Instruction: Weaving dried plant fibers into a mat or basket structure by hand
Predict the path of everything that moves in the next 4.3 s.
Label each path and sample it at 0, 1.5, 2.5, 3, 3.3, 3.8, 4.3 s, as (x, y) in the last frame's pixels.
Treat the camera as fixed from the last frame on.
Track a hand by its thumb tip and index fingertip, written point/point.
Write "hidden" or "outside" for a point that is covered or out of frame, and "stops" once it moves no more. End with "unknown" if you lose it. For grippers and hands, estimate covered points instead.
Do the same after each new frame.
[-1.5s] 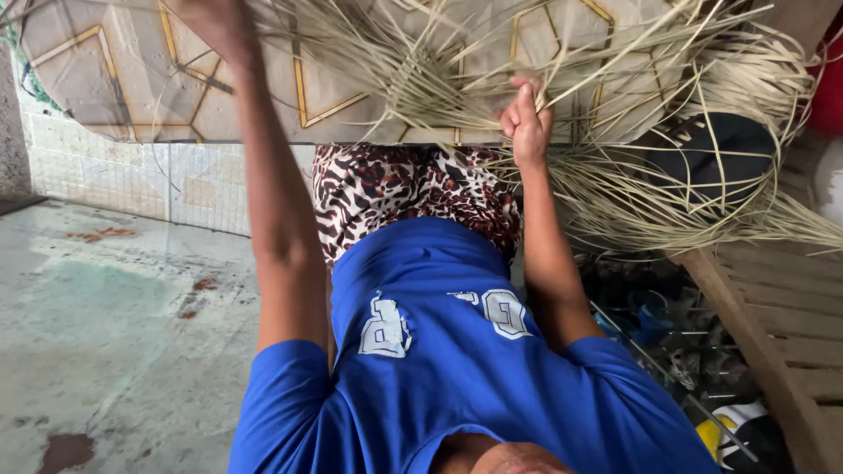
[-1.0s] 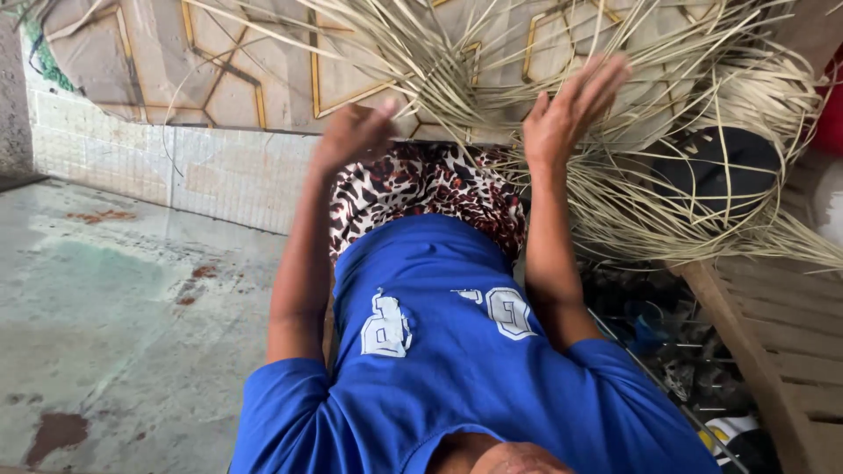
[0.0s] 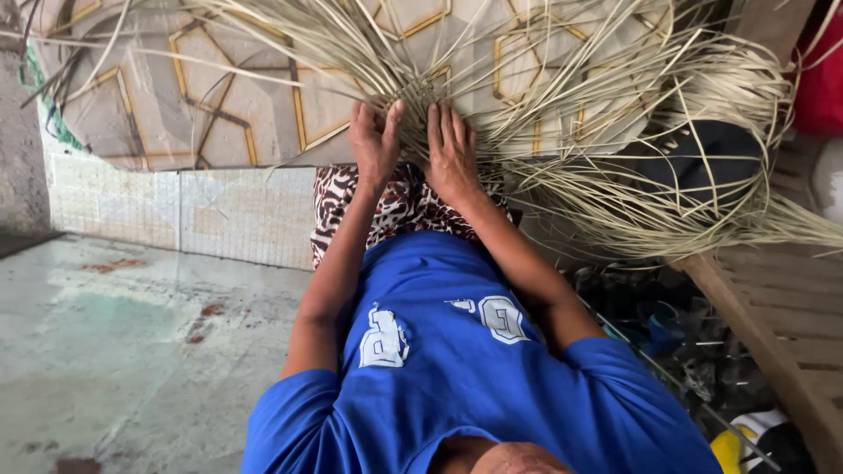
partly woven fiber bundle: (415, 112) (438, 98) stops
single dried fiber strip: hidden hidden hidden (487, 167) (497, 161) (466, 131) (322, 78)
left hand: (405, 104)/(389, 111) (352, 115)/(353, 115) (432, 140)/(436, 134) (484, 179)/(494, 168) (494, 169)/(489, 169) (442, 121)/(450, 138) unknown
right hand: (426, 154)/(431, 105) (541, 199)/(536, 199) (522, 201)/(528, 218) (488, 180)/(491, 185) (504, 165)/(505, 162) (471, 124)/(473, 119) (533, 93)/(529, 95)

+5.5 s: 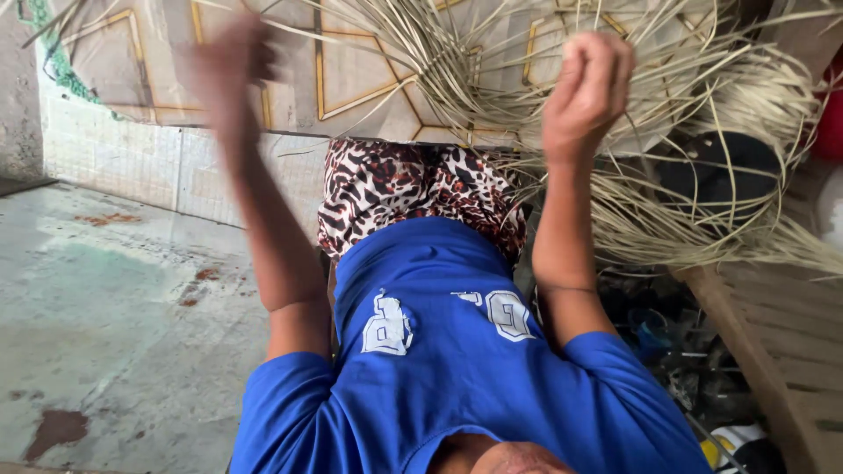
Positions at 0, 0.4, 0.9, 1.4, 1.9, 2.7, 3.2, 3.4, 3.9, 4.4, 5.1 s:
single dried fiber strip: (421, 33) (500, 61) (465, 77) (496, 61) (459, 81) (440, 52) (451, 77) (449, 79) (430, 85) (450, 79) (428, 78)
left hand: (224, 31)/(250, 30) (474, 67)/(482, 57) (427, 46)/(434, 45) (337, 14)/(351, 6) (422, 52)/(430, 53) (416, 47)/(423, 42) (443, 85)/(451, 79) (439, 86)/(445, 78) (408, 70)/(414, 65) (430, 80)/(436, 58) (423, 73)/(432, 62)
right hand: (584, 43)/(570, 45) (520, 61)/(516, 64) (494, 99)/(492, 103) (640, 106)/(631, 108) (487, 106)/(486, 120) (457, 91)/(465, 55) (452, 84)/(452, 91) (453, 89)/(449, 87) (447, 110)/(440, 112) (458, 94)/(451, 93) (434, 97)/(429, 98)

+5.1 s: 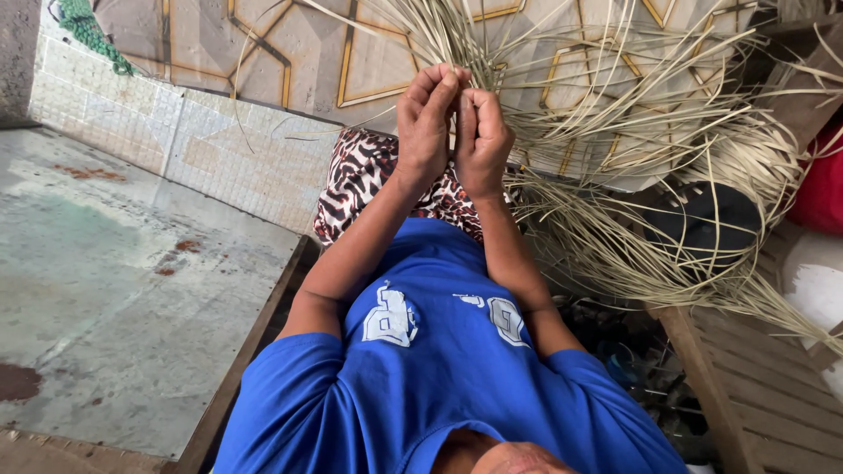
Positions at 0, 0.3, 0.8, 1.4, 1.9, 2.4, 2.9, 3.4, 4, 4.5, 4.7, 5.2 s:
single dried fiber strip: (460, 82) (448, 86) (441, 91) (444, 106) (462, 118) (482, 123) (492, 127) (450, 102) (437, 96) (507, 133) (513, 134) (504, 131)
left hand: (457, 76)/(467, 67) (441, 67)/(451, 61) (428, 61)/(437, 57) (419, 55)/(428, 48) (442, 59)/(457, 53) (490, 135)/(499, 125) (497, 112)/(511, 109) (408, 14)/(425, 4) unknown
right hand: (462, 101)/(457, 102) (454, 110)/(449, 108) (449, 122)/(444, 117) (461, 155)/(457, 155) (481, 184)/(474, 182) (486, 151)/(474, 151) (495, 172)/(485, 168) (490, 198)/(484, 193) (519, 205)/(511, 204) (521, 145)/(507, 155) (525, 148)/(513, 150) (503, 139)/(488, 138)

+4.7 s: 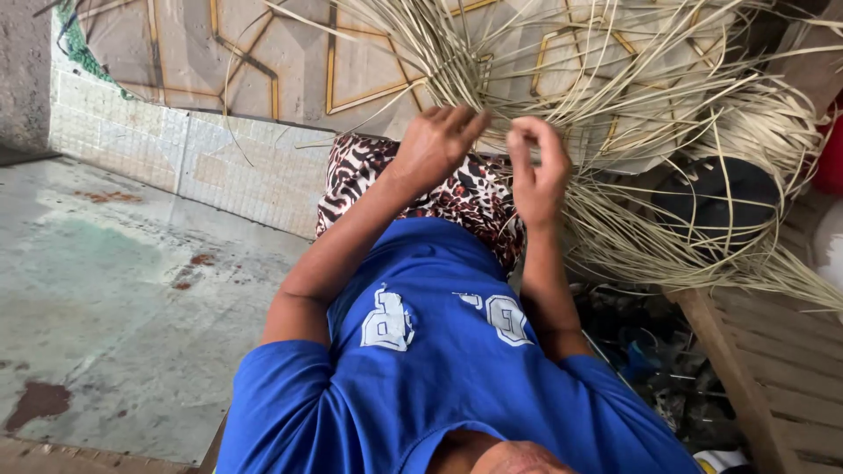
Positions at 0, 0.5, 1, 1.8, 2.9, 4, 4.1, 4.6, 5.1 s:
single dried fiber strip: (498, 124) (487, 122) (499, 124) (499, 101) (491, 126) (513, 82) (506, 99) (462, 107) (423, 83)
left hand: (478, 120)/(486, 113) (482, 153)/(482, 152) (393, 242)/(395, 243) (433, 214)/(450, 205) (476, 176)/(469, 179) (469, 167)/(476, 166) (480, 149)/(479, 149) (444, 113)/(450, 114) (375, 82)/(366, 73)
right hand: (510, 136)/(499, 140) (489, 130)/(474, 130) (584, 25)/(587, 27) (617, 14)/(592, 44) (480, 128)/(463, 134) (562, 64)/(575, 40) (515, 110)/(518, 85) (476, 105)/(478, 112) (484, 59)/(488, 67)

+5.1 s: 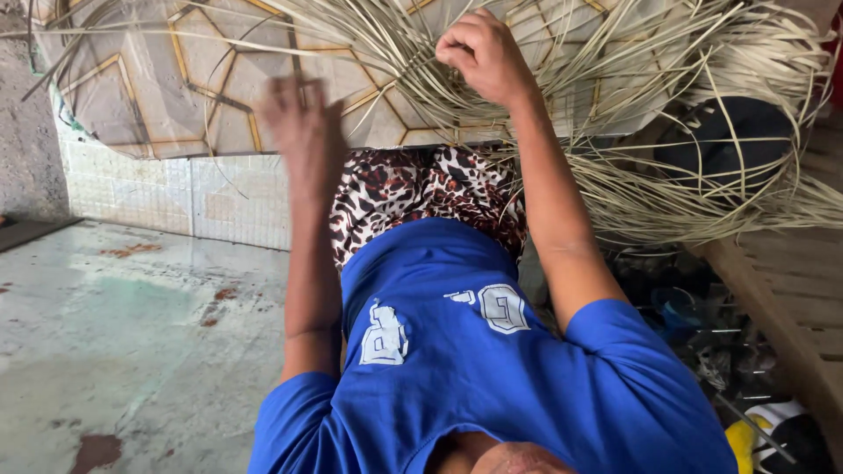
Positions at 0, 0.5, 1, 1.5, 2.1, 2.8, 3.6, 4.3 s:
single dried fiber strip: (385, 90) (391, 82) (327, 57) (390, 62) (381, 63) (401, 91) (337, 31) (343, 40)
left hand: (337, 100)/(327, 92) (337, 98)/(346, 95) (252, 143)/(247, 125) (246, 123)/(253, 120) (143, 123)/(155, 134) (180, 134)/(183, 121) (311, 125)/(321, 121) (330, 117)/(339, 116)
right hand: (442, 51)/(447, 58) (443, 43)/(451, 60) (455, 35)/(462, 43) outside outside/(655, 2) outside outside outside

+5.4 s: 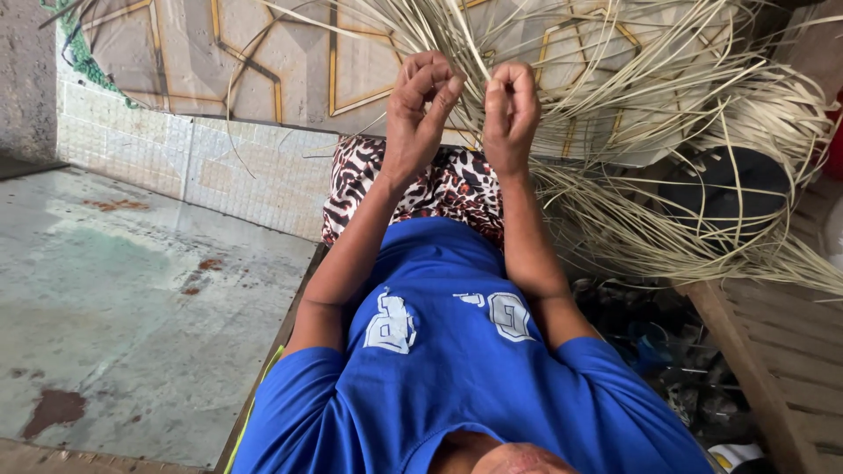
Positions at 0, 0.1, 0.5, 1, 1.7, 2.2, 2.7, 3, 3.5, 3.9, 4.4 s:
single dried fiber strip: (474, 53) (472, 53) (468, 50) (476, 90) (478, 113) (485, 114) (485, 97) (498, 75) (432, 76) (362, 108) (323, 130)
left hand: (462, 84)/(462, 80) (466, 85)/(467, 78) (467, 103)/(471, 97) (459, 114)/(466, 110) (450, 159)/(455, 156) (415, 191)/(421, 192) (251, 156)/(265, 97) (496, 93)/(495, 94) (343, 82)/(361, 77) (187, 174)/(201, 155) (113, 165)/(119, 153)
right hand: (492, 85)/(491, 87) (483, 97)/(482, 99) (503, 87)/(511, 87) (487, 91)/(479, 85) (512, 74)/(508, 80) (555, 42)/(552, 47) (533, 67)/(536, 59) (499, 84)/(499, 75) (513, 61)/(512, 79) (518, 66)/(518, 79) (566, 73)/(567, 84)

